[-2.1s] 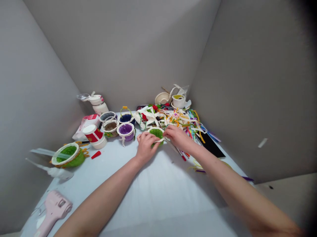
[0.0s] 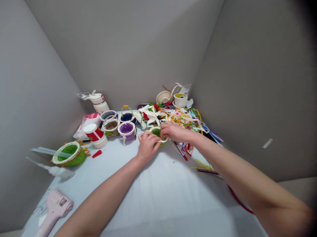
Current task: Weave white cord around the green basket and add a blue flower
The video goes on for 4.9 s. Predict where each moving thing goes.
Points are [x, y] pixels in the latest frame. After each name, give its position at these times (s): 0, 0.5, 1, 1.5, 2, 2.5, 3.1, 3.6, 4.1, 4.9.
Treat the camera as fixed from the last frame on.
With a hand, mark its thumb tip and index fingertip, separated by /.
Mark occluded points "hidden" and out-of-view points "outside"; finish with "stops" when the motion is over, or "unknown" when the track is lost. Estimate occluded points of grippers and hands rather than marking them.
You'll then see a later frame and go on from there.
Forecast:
small green basket with white cord rim: [158, 136] [158, 136] [157, 134] [158, 135] [159, 136] [170, 155] [173, 159] [163, 145] stops
left hand: [161, 141]/[162, 141] [161, 141]/[161, 141] [160, 140]/[160, 139] [161, 141]/[161, 141] [161, 141]/[162, 141] [168, 150]/[170, 151] [176, 156]/[176, 158] [170, 153]/[170, 154] [169, 153]/[169, 153] [166, 154]/[166, 149]
right hand: [163, 135]/[163, 140] [165, 134]/[160, 135] [166, 142]/[163, 142] [164, 144]/[161, 146] [166, 144]/[164, 145] [175, 150]/[172, 150] [187, 155]/[185, 158] [181, 150]/[181, 153] [183, 150]/[183, 152] [174, 153]/[175, 153]

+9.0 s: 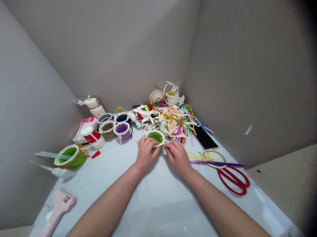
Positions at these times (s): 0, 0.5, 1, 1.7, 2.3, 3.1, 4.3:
left hand: [160, 146]/[159, 145] [160, 146]/[159, 146] [160, 146]/[160, 147] [159, 147]/[159, 147] [158, 146]/[159, 145] [136, 137]/[137, 136] [154, 146]/[155, 145]
right hand: [166, 148]/[163, 148] [165, 147]/[165, 146] [161, 144]/[167, 142] [155, 126]/[155, 129] [168, 137]/[169, 140] [161, 145]/[159, 143] [157, 147]/[156, 146]

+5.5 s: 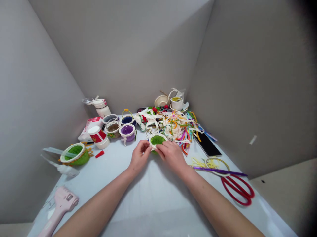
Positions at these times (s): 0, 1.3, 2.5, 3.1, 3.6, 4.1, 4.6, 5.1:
left hand: [151, 147]/[150, 145] [155, 151]/[157, 144] [161, 148]/[159, 148] [146, 144]/[145, 140] [146, 144]/[147, 144] [152, 145]/[154, 145] [149, 144]/[153, 145] [145, 144]/[149, 145]
right hand: [156, 149]/[157, 149] [159, 150]/[158, 143] [170, 151]/[169, 145] [169, 162]/[166, 163] [164, 163]/[163, 161] [165, 161]/[163, 161] [168, 158]/[164, 159] [170, 156]/[166, 156]

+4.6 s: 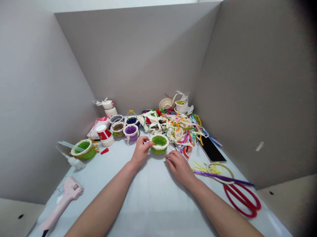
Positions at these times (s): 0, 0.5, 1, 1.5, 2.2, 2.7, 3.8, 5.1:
left hand: [150, 144]/[154, 145] [147, 144]/[150, 145] [147, 145]/[152, 145] [147, 145]/[151, 145] [147, 145]/[150, 145] [147, 145]/[150, 146] [146, 147]/[147, 154] [152, 151]/[152, 152]
right hand: [168, 159]/[165, 160] [170, 157]/[166, 157] [204, 149]/[213, 145] [202, 147]/[213, 142] [201, 147]/[213, 142] [183, 150]/[185, 149] [161, 152]/[156, 143] [155, 150]/[157, 151]

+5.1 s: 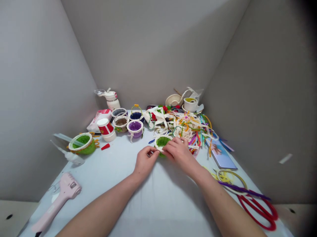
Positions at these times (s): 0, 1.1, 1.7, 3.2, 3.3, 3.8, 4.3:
left hand: [158, 152]/[158, 153] [164, 156]/[164, 147] [166, 152]/[165, 153] [165, 151]/[166, 150] [164, 150]/[165, 150] [151, 138]/[148, 141] [157, 136]/[152, 144]
right hand: [163, 151]/[164, 152] [172, 151]/[170, 148] [175, 148]/[171, 146] [169, 150]/[167, 150] [168, 149]/[167, 150] [179, 133]/[178, 135] [166, 135]/[168, 139]

